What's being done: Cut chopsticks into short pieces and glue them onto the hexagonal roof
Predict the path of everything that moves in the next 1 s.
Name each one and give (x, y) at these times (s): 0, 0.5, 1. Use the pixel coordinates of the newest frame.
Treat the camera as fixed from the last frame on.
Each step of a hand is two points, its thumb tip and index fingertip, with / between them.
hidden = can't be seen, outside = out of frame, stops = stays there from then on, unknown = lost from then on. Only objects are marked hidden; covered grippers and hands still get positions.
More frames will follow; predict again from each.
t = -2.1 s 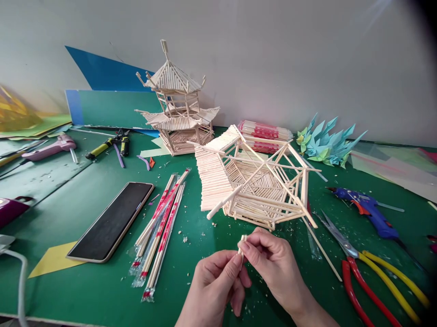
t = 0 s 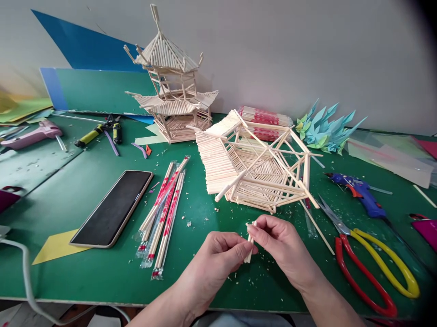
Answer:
left hand: (255, 242)/(255, 263) (256, 238)/(247, 261) (262, 238)/(269, 260)

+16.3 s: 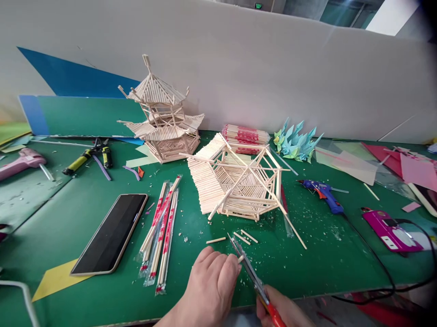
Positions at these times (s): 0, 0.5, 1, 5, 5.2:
short chopstick piece: (240, 260) (244, 272) (243, 261) (242, 251) (240, 253)
left hand: (235, 268)/(239, 280) (241, 282)/(251, 286) (238, 271)/(245, 280) (239, 270)/(243, 261) (236, 269)/(241, 262)
right hand: (252, 285)/(257, 318) (252, 282)/(260, 320) (248, 294)/outside unknown

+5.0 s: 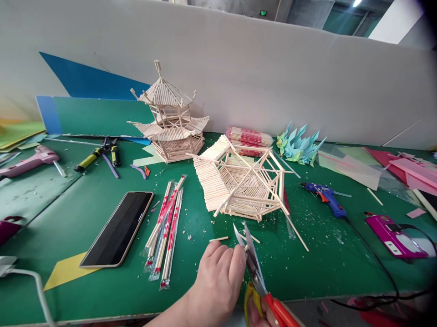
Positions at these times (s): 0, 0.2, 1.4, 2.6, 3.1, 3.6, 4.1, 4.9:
red and yellow scissors: hidden hidden (264, 283) hidden hidden (299, 254) (305, 255) (322, 230)
short chopstick piece: (245, 249) (243, 251) (246, 252) (252, 238) (257, 240) (253, 241) (224, 236) (260, 269)
left hand: (242, 266)/(246, 259) (240, 265)/(244, 260) (246, 255)/(249, 275) (253, 245)/(259, 263) (253, 257)/(260, 252) (251, 258)/(261, 254) (226, 243)/(228, 239) (261, 267)/(260, 272)

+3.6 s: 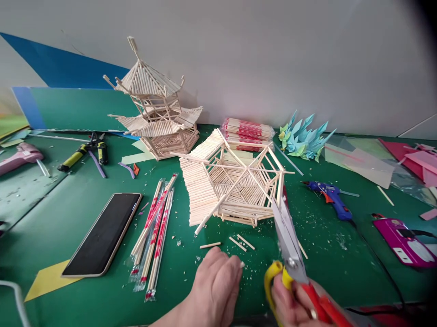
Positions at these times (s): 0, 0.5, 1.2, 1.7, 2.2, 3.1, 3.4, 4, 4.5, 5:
red and yellow scissors: (297, 272) (303, 263) (324, 235) stops
short chopstick piece: (210, 245) (210, 245) (210, 245) (210, 245) (210, 245) (234, 256) (238, 257) (234, 257) (241, 243) (244, 244)
short chopstick piece: (242, 265) (213, 249) (248, 300) (258, 275) (208, 250) (208, 250) (208, 250) (208, 250) hidden hidden
long wooden chopstick: (300, 246) (300, 246) (300, 246) (300, 246) (300, 246) (275, 290) (228, 288) (231, 272) (232, 268) (235, 269)
left hand: (240, 281)/(252, 277) (214, 258)/(218, 250) (251, 292)/(250, 296) (229, 302)/(229, 291) (225, 273)/(232, 266) (235, 263)/(232, 272) (245, 261)/(238, 269) (234, 256)/(231, 264) (245, 244)/(238, 252) (249, 245)/(240, 253)
right hand: (281, 274)/(281, 308) (312, 284)/(311, 262) (265, 291)/(256, 267) (265, 263)/(258, 263) (270, 252)/(265, 244) (308, 272)/(296, 263) (265, 257)/(254, 258) (248, 240)/(245, 249) (240, 247)/(238, 255) (244, 246)/(237, 250)

